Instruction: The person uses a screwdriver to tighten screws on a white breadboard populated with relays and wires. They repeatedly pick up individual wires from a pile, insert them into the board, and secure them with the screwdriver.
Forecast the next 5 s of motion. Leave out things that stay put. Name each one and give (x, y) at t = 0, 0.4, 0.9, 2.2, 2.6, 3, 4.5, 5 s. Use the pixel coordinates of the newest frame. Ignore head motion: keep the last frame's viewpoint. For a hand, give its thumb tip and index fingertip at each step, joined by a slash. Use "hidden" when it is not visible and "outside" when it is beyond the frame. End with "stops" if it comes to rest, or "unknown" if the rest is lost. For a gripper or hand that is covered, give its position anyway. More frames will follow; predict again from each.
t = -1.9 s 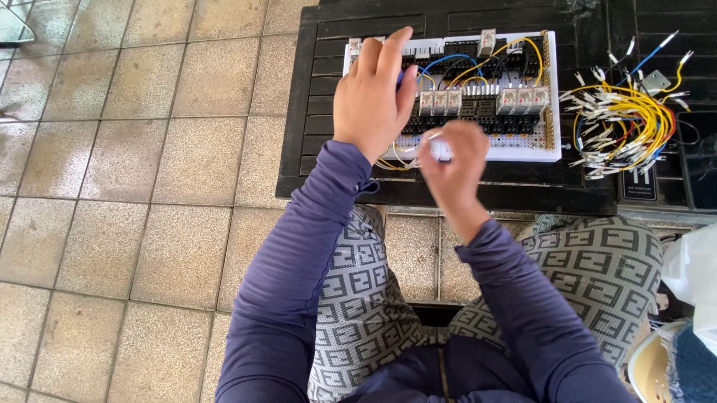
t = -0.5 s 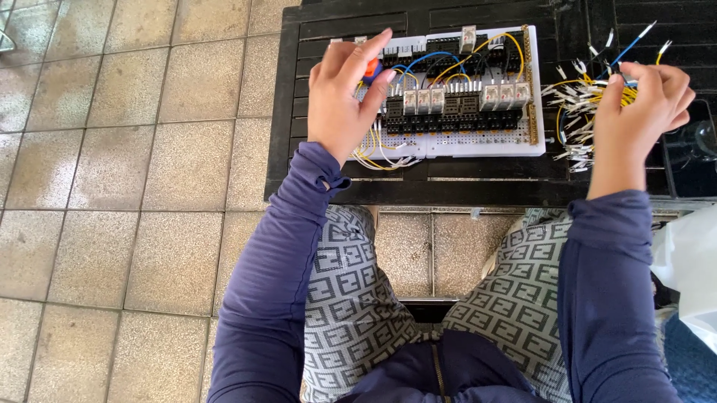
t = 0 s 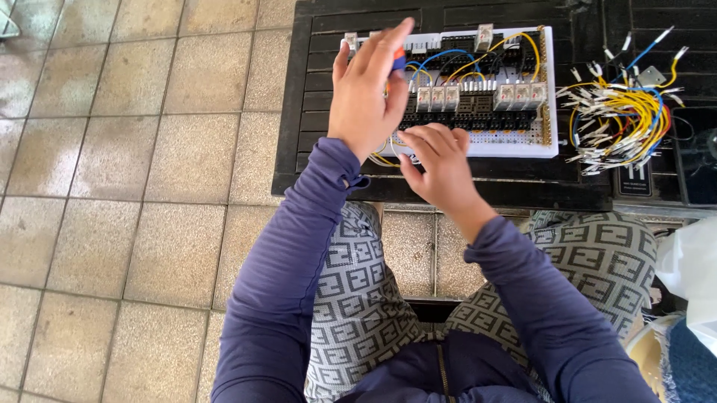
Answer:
blue and orange screwdriver: (398, 60) (399, 64) (398, 67) (380, 67) (383, 68) (384, 68) hidden (383, 61)
short white wire: (394, 149) (392, 143) (390, 140) (391, 139) (391, 140) (391, 140) (639, 96) hidden
left hand: (398, 76)/(409, 26) (395, 76)/(412, 28) (405, 66)/(416, 31) (392, 66)/(393, 23) (394, 71)/(398, 32) (393, 70)/(398, 32) (397, 62)/(402, 30) (408, 58)/(394, 41)
right hand: (405, 152)/(401, 136) (387, 137)/(401, 137) (390, 139)/(398, 149) (396, 138)/(399, 145) (395, 138)/(399, 144) (395, 139)/(399, 144) (646, 91)/(646, 98) (538, 107)/(530, 104)

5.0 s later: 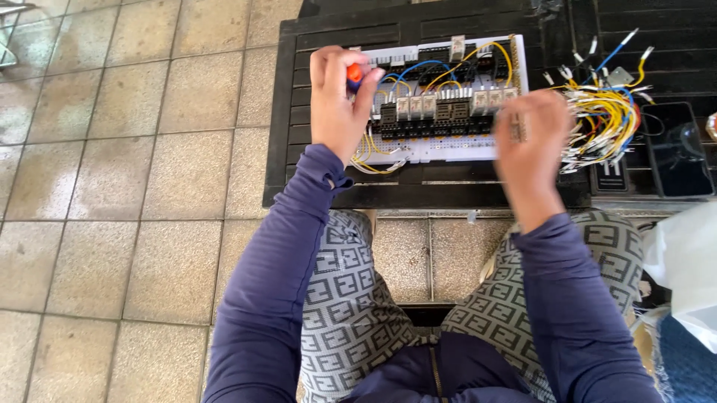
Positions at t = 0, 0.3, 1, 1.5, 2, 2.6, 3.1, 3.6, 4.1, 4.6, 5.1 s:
blue and orange screwdriver: (354, 76) (368, 73) (366, 70) (365, 79) (362, 77) (355, 78) (362, 81) (363, 83) (362, 81) (363, 87) (365, 92)
left hand: (378, 72)/(363, 58) (363, 88)/(371, 38) (361, 80)/(369, 39) (376, 79)/(376, 45) (363, 81)/(373, 46) (361, 77)/(362, 45) (364, 84)/(373, 52) (364, 84)/(374, 53) (363, 86)/(371, 50) (376, 87)/(366, 42) (385, 83)/(373, 39)
right hand: (507, 113)/(500, 111) (391, 160)/(387, 147) (372, 152)/(379, 152) (374, 152)/(379, 154) (373, 154)/(378, 153) (375, 155)/(377, 153) (376, 154)/(377, 152) (377, 155)/(376, 152) (377, 155)/(377, 152) (378, 155)/(377, 151) (393, 154)/(394, 155)

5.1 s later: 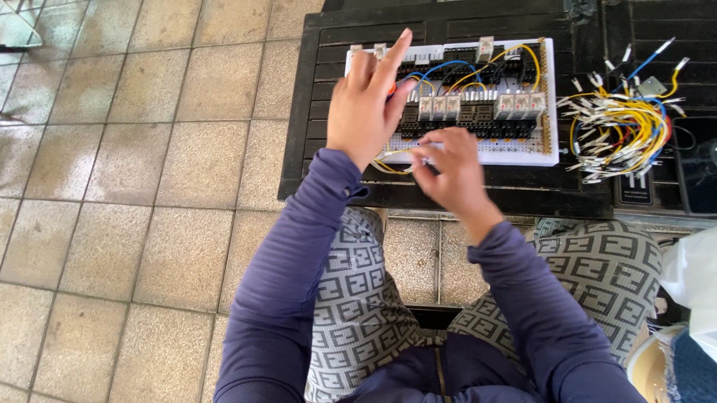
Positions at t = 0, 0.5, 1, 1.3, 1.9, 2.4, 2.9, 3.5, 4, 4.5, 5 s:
blue and orange screwdriver: (392, 90) (392, 81) (390, 69) (387, 68) (392, 77) (394, 69) (380, 70) (380, 71) (381, 82) (382, 92) (379, 66)
short yellow wire: (398, 152) (650, 110) hidden hidden hidden hidden hidden hidden hidden hidden hidden
left hand: (413, 82)/(405, 36) (403, 78)/(406, 46) (384, 84)/(398, 37) (384, 75)/(397, 38) (405, 75)/(407, 50) (388, 77)/(407, 41) (383, 75)/(390, 41) (378, 84)/(392, 45) (386, 86)/(383, 41) (406, 83)/(401, 37) (381, 73)/(387, 32)
right hand: (415, 154)/(416, 155) (661, 116)/(654, 122) (647, 105)/(647, 97) (546, 109)/(542, 106) (391, 138)/(395, 143) (386, 147)/(393, 149) (389, 147)/(395, 158) (387, 147)/(394, 157) (388, 149)/(395, 160) (388, 156)/(398, 163) (393, 154)/(398, 142)

